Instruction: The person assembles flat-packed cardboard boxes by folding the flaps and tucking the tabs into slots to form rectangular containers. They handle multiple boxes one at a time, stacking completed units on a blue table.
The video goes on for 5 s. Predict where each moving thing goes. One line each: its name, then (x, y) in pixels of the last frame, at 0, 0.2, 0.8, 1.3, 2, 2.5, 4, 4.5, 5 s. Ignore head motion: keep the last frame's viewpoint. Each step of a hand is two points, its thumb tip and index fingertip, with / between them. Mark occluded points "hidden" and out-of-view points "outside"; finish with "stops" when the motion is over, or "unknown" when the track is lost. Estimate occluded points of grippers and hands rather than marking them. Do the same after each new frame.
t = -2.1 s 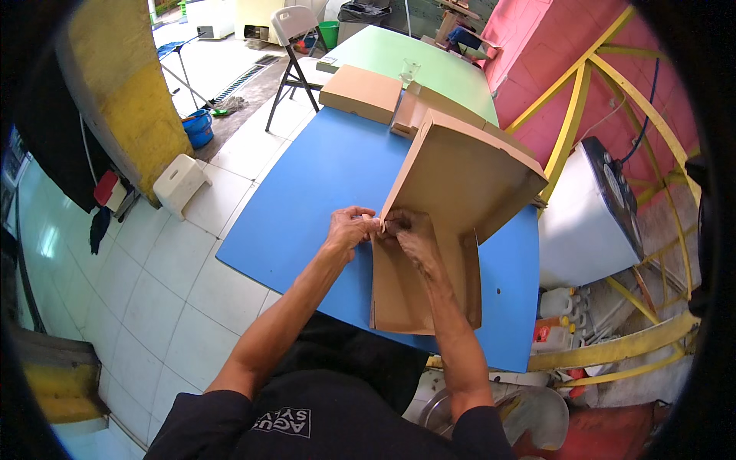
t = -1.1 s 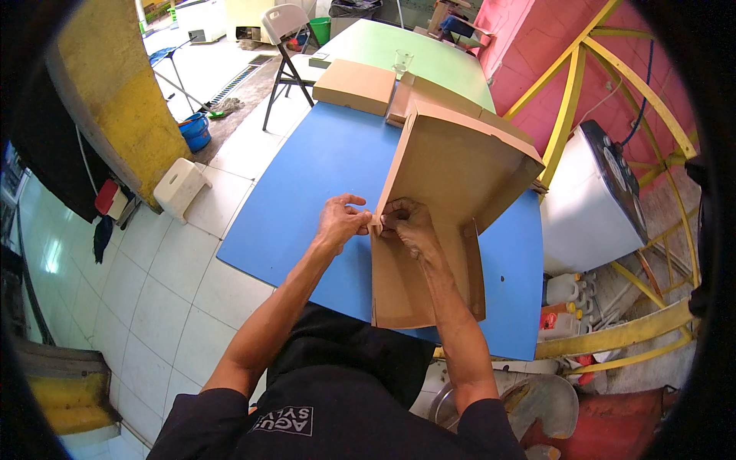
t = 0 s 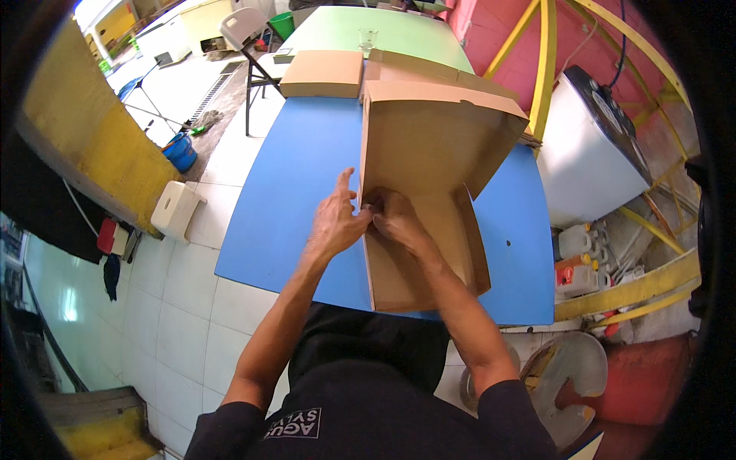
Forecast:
brown cardboard box: (425, 193) (423, 198) (413, 223) (403, 224) (391, 205) (396, 200) (376, 197) (370, 166) (339, 39)
left hand: (363, 211)/(350, 172) (367, 207)/(355, 168) (343, 193)/(350, 160) (341, 288)/(333, 241) (335, 244)/(318, 227) (345, 232)/(331, 221) (287, 220)/(306, 212) (299, 206)/(304, 189) (313, 140)/(311, 144)
right hand: (371, 208)/(374, 200) (457, 210)/(461, 206) (473, 215)/(472, 198) (444, 291)/(456, 252) (421, 276)/(440, 251) (426, 272)/(445, 248) (422, 249)/(425, 229) (420, 233)/(445, 195) (398, 67)/(407, 62)

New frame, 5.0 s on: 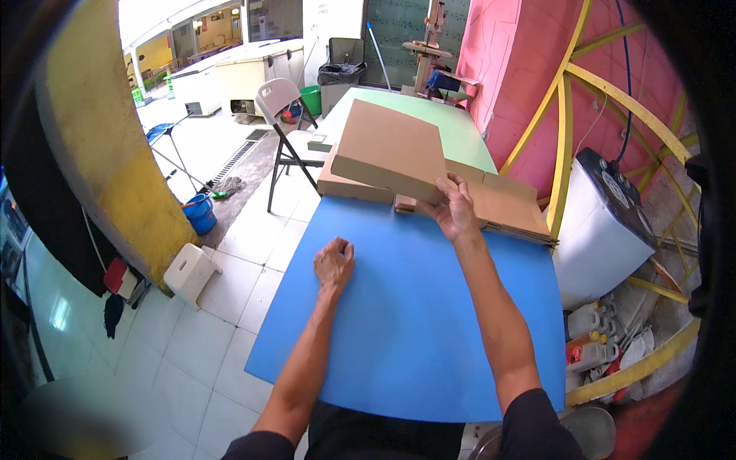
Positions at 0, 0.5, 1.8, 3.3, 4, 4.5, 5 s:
brown cardboard box: (391, 149) (362, 155) stops
unfolded brown cardboard box blank: (489, 198) (489, 198) (471, 196) (545, 118) (445, 330) (451, 313) (515, 392)
left hand: (348, 243)/(345, 246) (348, 250)/(347, 251) (349, 250)/(347, 252) (347, 249)/(345, 249) (389, 259)/(385, 262) (417, 243)/(413, 237) (520, 340)/(522, 318)
right hand: (440, 180)/(446, 173) (399, 166)/(408, 162) (440, 212)/(441, 209) (582, 112)/(577, 109) (519, 324)/(521, 316) (517, 307)/(521, 283) (603, 310)/(629, 300)

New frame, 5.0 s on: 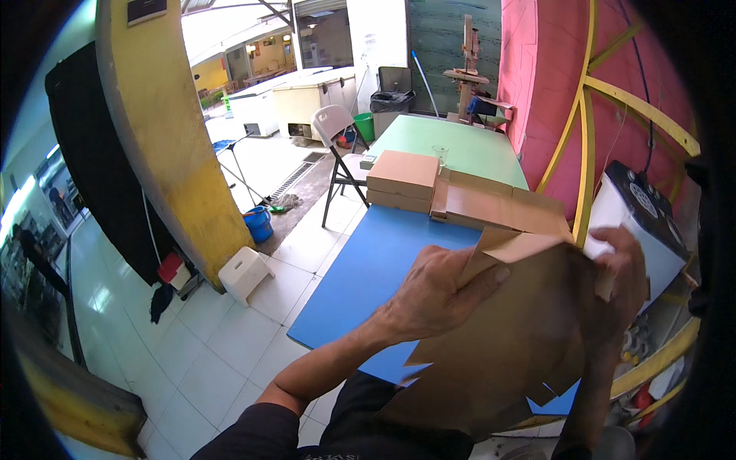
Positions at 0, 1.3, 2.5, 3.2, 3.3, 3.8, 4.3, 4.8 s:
unfolded brown cardboard box blank: (506, 339) (547, 373) (418, 364) (442, 360) (437, 358) (432, 379) (454, 323) (469, 315)
left hand: (497, 277)/(499, 262) (481, 382)/(446, 361) (270, 283)/(279, 294) (346, 302)/(337, 292) (327, 273)/(328, 279) (302, 243)/(312, 274) (363, 230)/(347, 246) (338, 240)/(392, 221)
right hand: (579, 262)/(599, 248) (525, 364)/(535, 355) (561, 363)/(571, 332) (592, 322)/(608, 291) (586, 336)/(603, 300) (595, 396)/(604, 363) (556, 238)/(549, 241) (584, 211)/(572, 218)

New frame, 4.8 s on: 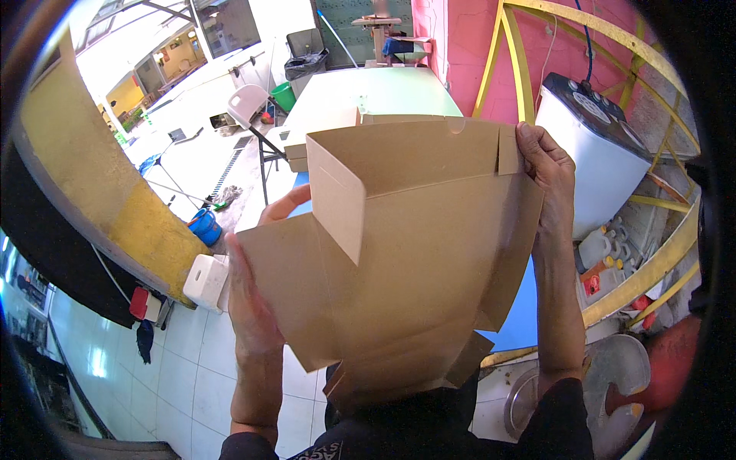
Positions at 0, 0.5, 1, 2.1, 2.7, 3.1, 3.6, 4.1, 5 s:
unfolded brown cardboard box blank: (408, 276) (407, 269) (411, 278) (385, 277) (397, 267) (393, 265) (384, 262) (405, 261) (401, 293)
left hand: (220, 242)/(288, 196) (282, 222)/(291, 189) (291, 213)/(320, 202) (293, 249)/(319, 240) (336, 275)/(340, 277) (332, 270)/(339, 274) (320, 253)/(332, 259) (312, 238)/(338, 248) (349, 257)/(360, 269)
right hand: (524, 125)/(511, 135) (533, 131)/(517, 136) (516, 149)/(491, 148) (475, 220)/(459, 225) (472, 229)/(466, 229) (457, 252)/(449, 234) (448, 269)/(440, 244) (467, 233)/(471, 219) (450, 257)/(449, 261)

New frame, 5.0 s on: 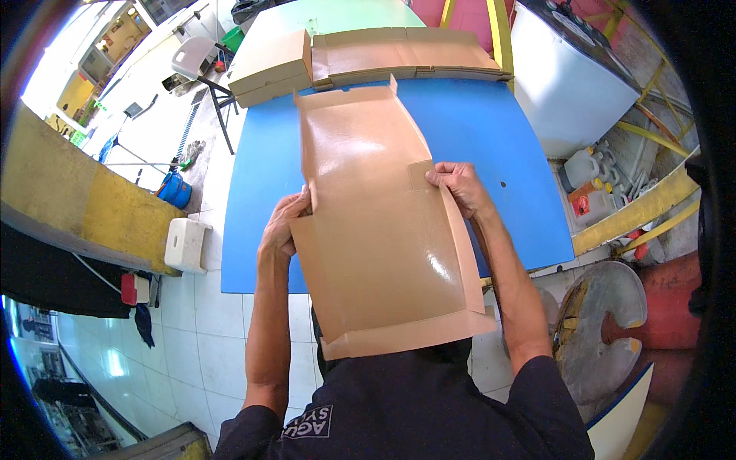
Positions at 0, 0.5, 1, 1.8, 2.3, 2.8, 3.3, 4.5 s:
unfolded brown cardboard box blank: (374, 219) (379, 235) (372, 238) (376, 237) (369, 234) (371, 229) (370, 216) (379, 216)
left hand: (309, 187)/(324, 198) (304, 213)/(325, 231) (304, 216)/(323, 227) (327, 283)/(343, 303) (331, 310)/(336, 327) (341, 317)/(341, 325) (331, 298)/(348, 313) (351, 331)/(349, 358)
right hand: (425, 173)/(424, 177) (438, 188)/(429, 202) (432, 218)/(423, 231) (447, 247)/(443, 259) (443, 282)/(444, 285) (445, 309)/(432, 279) (445, 288)/(440, 270) (457, 299)/(446, 298)

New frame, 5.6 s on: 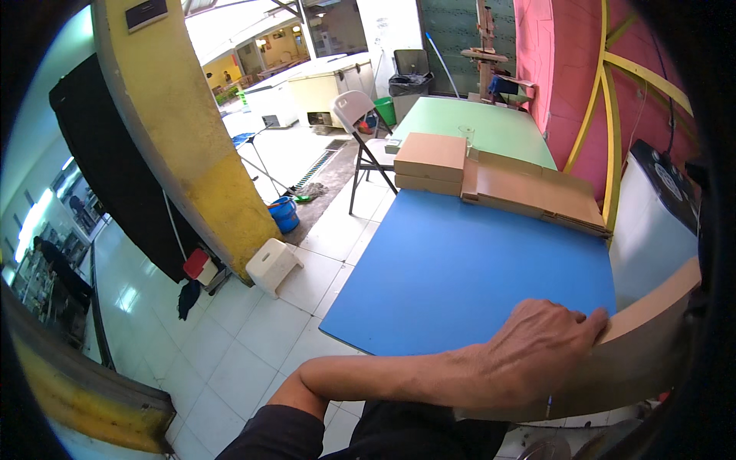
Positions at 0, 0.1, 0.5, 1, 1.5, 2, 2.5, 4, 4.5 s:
unfolded brown cardboard box blank: (615, 362) (614, 347) (525, 332) (504, 311) (518, 348) (509, 364) (516, 306) (477, 314) (484, 321)
left hand: (574, 346)/(595, 305) (577, 328)/(598, 271) (505, 269)/(516, 239) (448, 242)/(459, 227) (536, 290)/(541, 269) (465, 332)/(485, 322) (391, 185)/(374, 201) (516, 368)/(519, 363) (547, 380)/(538, 377)

